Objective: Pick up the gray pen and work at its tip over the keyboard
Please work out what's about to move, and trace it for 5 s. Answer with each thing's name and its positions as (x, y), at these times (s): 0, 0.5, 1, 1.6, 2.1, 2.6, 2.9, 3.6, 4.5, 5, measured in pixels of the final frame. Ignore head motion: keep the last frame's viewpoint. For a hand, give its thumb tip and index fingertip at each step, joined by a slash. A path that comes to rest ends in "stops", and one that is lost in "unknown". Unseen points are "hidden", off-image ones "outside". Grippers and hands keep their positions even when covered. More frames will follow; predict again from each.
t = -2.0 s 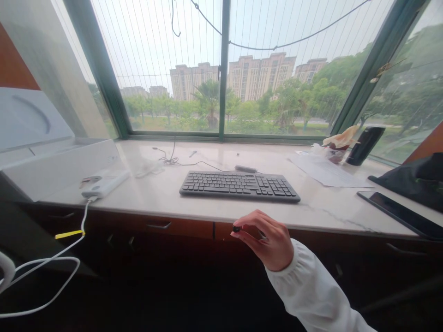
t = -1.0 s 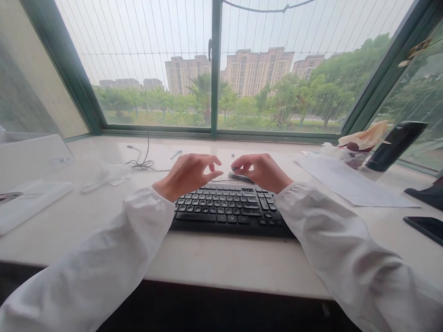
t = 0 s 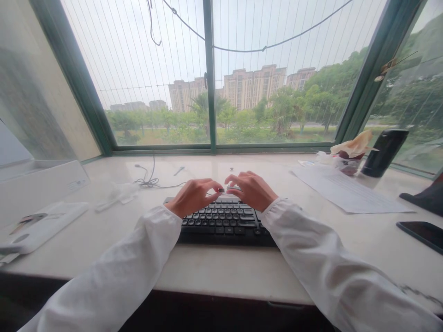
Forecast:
gray pen: (238, 190) (238, 190) (238, 190) (238, 190) (238, 190) (238, 190) (238, 190) (238, 191) (282, 164) (274, 163)
small black keycap: (221, 192) (217, 165) hidden hidden hidden hidden (227, 169) stops
black keyboard: (215, 220) (215, 220) (215, 220) (215, 220) (215, 220) (215, 220) (215, 220) (215, 220) (224, 220) (216, 214)
left hand: (220, 192)/(221, 191) (218, 166)/(217, 165) (228, 168)/(224, 167) (229, 169)/(227, 166) (232, 170)/(231, 168) (232, 170)/(230, 167) (230, 165)/(228, 164) (214, 188)/(211, 188) (245, 250)/(246, 200) (235, 242)/(237, 196)
right hand: (230, 189)/(229, 185) (255, 179)/(260, 183) (254, 181)/(258, 185) (253, 181)/(257, 185) (253, 181)/(256, 185) (253, 181)/(257, 185) (253, 181)/(257, 185) (248, 193)/(250, 191) (266, 167)/(269, 170) (252, 176)/(252, 170)

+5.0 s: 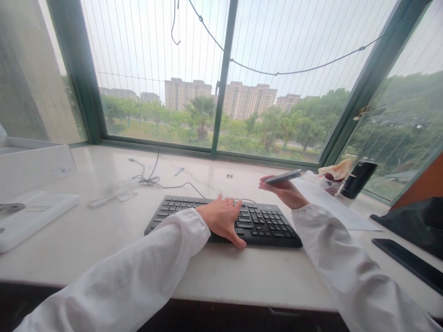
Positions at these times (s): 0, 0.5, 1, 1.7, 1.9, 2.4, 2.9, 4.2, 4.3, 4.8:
gray pen: (283, 177) (263, 189) (264, 192) (263, 191) (260, 195) (259, 190) (258, 186) (255, 184) (255, 184) (257, 187)
left hand: (246, 250)/(244, 204) (239, 207)/(234, 198) (236, 206)/(232, 203) (234, 204)/(233, 205) (232, 203)/(232, 205) (229, 202)/(230, 204) (232, 203)/(232, 205) stops
right hand: (263, 187)/(261, 181) (247, 201)/(245, 196) (248, 206)/(247, 200) (246, 206)/(247, 201) (245, 208)/(246, 203) (243, 204)/(245, 200) (242, 200)/(243, 198) (241, 196)/(244, 194) (241, 197)/(245, 195) (242, 200)/(245, 200)

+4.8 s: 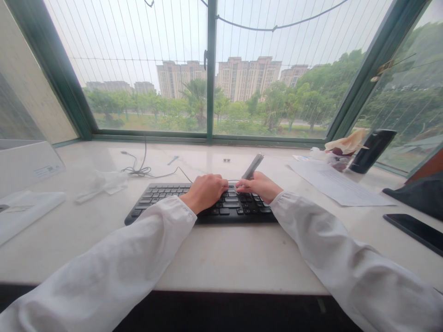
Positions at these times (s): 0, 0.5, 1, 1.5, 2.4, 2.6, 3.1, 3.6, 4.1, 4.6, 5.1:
gray pen: (251, 169) (248, 164) (243, 163) (249, 166) (252, 169) (251, 168) (249, 166) (247, 165) (256, 171) (264, 169) (267, 168)
left hand: (226, 187)/(225, 190) (227, 187)/(224, 191) (229, 189)/(226, 191) (229, 189)/(227, 191) (229, 189)/(229, 192) (228, 189)/(229, 192) (228, 189)/(229, 191) (229, 189)/(228, 190) (229, 189)/(228, 191) (245, 192)/(252, 188) (252, 197)/(258, 186)
right hand: (236, 183)/(239, 183) (236, 180)/(239, 180) (233, 179)/(235, 180) (238, 184)/(240, 184) (238, 182)/(240, 184) (237, 182)/(239, 184) (237, 181)/(237, 181) (238, 183)/(237, 181) (237, 187)/(240, 186) (239, 169)/(237, 171) unknown

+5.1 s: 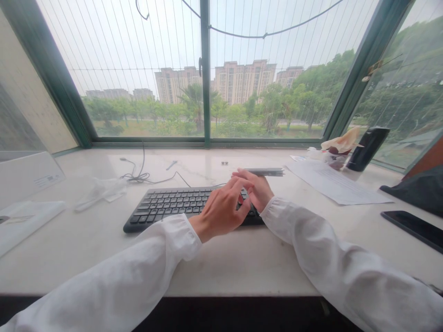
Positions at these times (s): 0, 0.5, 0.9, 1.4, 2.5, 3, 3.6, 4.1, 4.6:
gray pen: (263, 170) (267, 170) (268, 169) (268, 167) (255, 177) (252, 174) (251, 173) (251, 171) (247, 171)
left hand: (248, 200)/(254, 188) (249, 206)/(255, 185) (253, 210)/(261, 190) (249, 212)/(260, 204) (225, 192)/(222, 194) (225, 192)/(222, 194) (225, 193)/(219, 195) stops

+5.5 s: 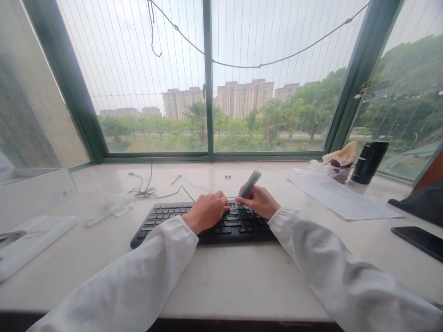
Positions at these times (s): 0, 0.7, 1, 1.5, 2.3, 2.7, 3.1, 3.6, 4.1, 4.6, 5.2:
gray pen: (249, 184) (260, 174) (258, 178) (258, 180) (257, 183) (252, 187) (252, 186) (250, 186) (244, 185) (244, 185) (238, 186)
left hand: (230, 208)/(224, 207) (241, 232)/(232, 203) (238, 237)/(234, 202) (237, 246)/(237, 202) (232, 208)/(229, 208) (231, 213)/(230, 213) (227, 211)/(230, 214) (228, 210)/(228, 214) (227, 211)/(225, 212) (220, 209)/(226, 210) (214, 204)/(219, 206)
right hand: (235, 199)/(240, 198) (243, 184)/(244, 187) (243, 183)/(242, 187) (245, 181)/(243, 186) (240, 199)/(246, 198) (238, 204)/(241, 203) (237, 205)/(240, 204) (235, 204)/(240, 204) (237, 203)/(239, 200) (236, 202)/(239, 201) (230, 208)/(231, 202)

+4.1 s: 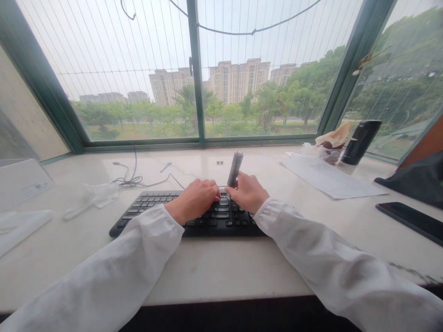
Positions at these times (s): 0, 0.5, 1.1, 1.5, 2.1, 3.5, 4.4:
gray pen: (235, 170) (235, 169) (228, 171) (219, 177) (209, 184) (213, 180) (214, 174)
left hand: (217, 197)/(216, 198) (211, 195)/(216, 196) (204, 190)/(209, 192) (210, 191)/(211, 191) (202, 190)/(208, 188) (202, 193)/(211, 192) (202, 193)/(209, 192)
right hand: (227, 188)/(230, 185) (227, 187)/(230, 186) (220, 193)/(221, 187) (217, 196)/(214, 190) (216, 199)/(211, 195) (215, 197)/(213, 194) (216, 193)/(215, 189)

